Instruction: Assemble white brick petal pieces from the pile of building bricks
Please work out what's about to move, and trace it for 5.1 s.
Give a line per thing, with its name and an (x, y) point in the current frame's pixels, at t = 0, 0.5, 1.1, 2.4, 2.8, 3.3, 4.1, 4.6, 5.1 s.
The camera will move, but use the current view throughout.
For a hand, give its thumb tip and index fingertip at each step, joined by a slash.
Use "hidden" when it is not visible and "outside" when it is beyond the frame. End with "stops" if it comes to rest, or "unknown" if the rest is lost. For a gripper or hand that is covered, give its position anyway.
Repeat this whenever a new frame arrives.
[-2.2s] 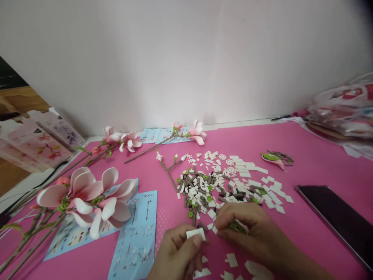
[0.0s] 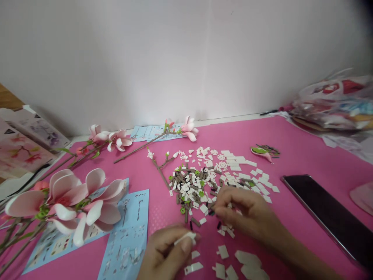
white brick petal piece: (185, 239) (187, 234) (193, 232) (190, 242) (190, 246) (185, 231) (194, 241) (184, 225) (191, 232)
left hand: (189, 231)/(196, 238) (189, 226)/(191, 242) (199, 234)/(206, 238) (202, 240)/(200, 258) (198, 245)/(197, 265) (199, 233)/(190, 242) (200, 244)/(198, 252) (190, 225)/(193, 216) (195, 234)/(202, 230)
right hand: (216, 209)/(222, 221) (220, 212)/(216, 220) (211, 206)/(213, 216) (203, 231)/(209, 245) (202, 236)/(209, 249) (204, 235)/(207, 245) (204, 233)/(204, 239) (231, 226)/(226, 234) (229, 224)/(225, 228)

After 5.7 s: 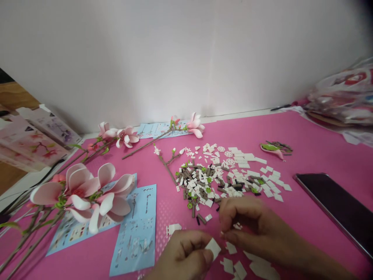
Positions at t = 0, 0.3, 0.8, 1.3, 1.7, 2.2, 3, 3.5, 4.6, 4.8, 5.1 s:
white brick petal piece: (213, 249) (212, 248) (210, 243) (207, 249) (209, 251) (202, 234) (199, 233) (200, 233) (193, 225) (192, 223) (184, 216)
tiny white tip brick: (222, 233) (218, 237) (215, 238) hidden hidden hidden hidden hidden hidden hidden hidden
left hand: (214, 255)/(219, 260) (214, 253)/(215, 258) (214, 248)/(216, 255) (219, 247)/(215, 264) (212, 251)/(210, 268) (207, 231)/(206, 251) (205, 225)/(205, 238) (204, 226)/(204, 239) (200, 216)/(199, 230) (197, 215)/(197, 227) (187, 209)/(187, 220)
right hand: (223, 232)/(227, 237) (219, 240)/(218, 239) (217, 238)/(217, 241) (219, 246)/(217, 251) (222, 246)/(219, 251) (229, 207)/(231, 216) (238, 212)/(233, 221) (232, 218)/(227, 224) (224, 205)/(227, 215) (224, 204)/(225, 214) (225, 194)/(228, 205)

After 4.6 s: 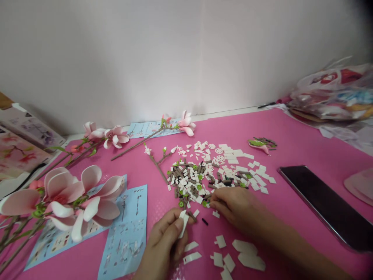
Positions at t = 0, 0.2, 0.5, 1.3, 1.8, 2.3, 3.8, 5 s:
white brick petal piece: (183, 222) (182, 221) (173, 215) (165, 211) (167, 211) (170, 212) (183, 216) (189, 234)
left hand: (189, 214)/(189, 227) (186, 213)/(187, 224) (176, 207)/(177, 218) (166, 203)/(166, 220) (168, 203)/(168, 220) (172, 204)/(170, 220) (186, 212)/(189, 223) (199, 236)/(199, 245)
right hand: (214, 200)/(217, 210) (214, 200)/(215, 209) (214, 190)/(218, 201) (202, 205)/(188, 206) (202, 207)/(193, 211) (202, 202)/(198, 208) (202, 201)/(198, 210) (201, 229)/(206, 233)

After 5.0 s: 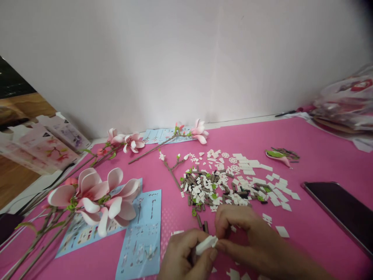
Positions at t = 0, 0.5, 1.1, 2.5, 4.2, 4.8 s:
white brick petal piece: (205, 245) (204, 247) (207, 252) (181, 249) stops
left hand: (214, 248)/(214, 259) (210, 248)/(211, 257) (213, 254)/(212, 265) outside/(250, 272) unknown
right hand: (217, 241)/(222, 246) (217, 241)/(222, 250) (218, 244)/(224, 252) (252, 237)/(254, 248) (230, 207)/(232, 211) (238, 191)/(235, 197)

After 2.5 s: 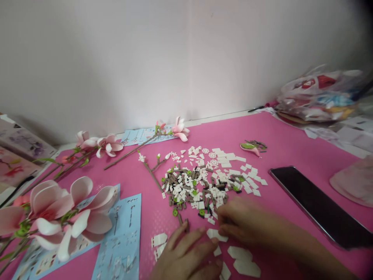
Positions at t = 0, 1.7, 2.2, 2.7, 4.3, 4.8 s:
right hand: (228, 226)/(229, 236) (205, 202)/(208, 205) (213, 184)/(211, 191) (222, 172)/(216, 174) (201, 162)/(203, 158) (200, 157)/(201, 153)

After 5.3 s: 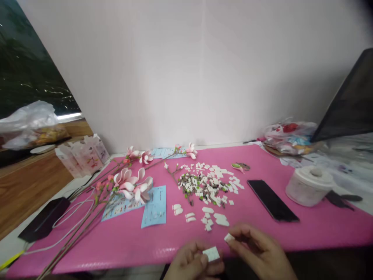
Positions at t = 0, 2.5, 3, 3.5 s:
flat white brick plate: (211, 254) outside outside outside
small white wedge brick: (229, 238) outside outside hidden
right hand: (227, 240)/(228, 240) outside outside outside

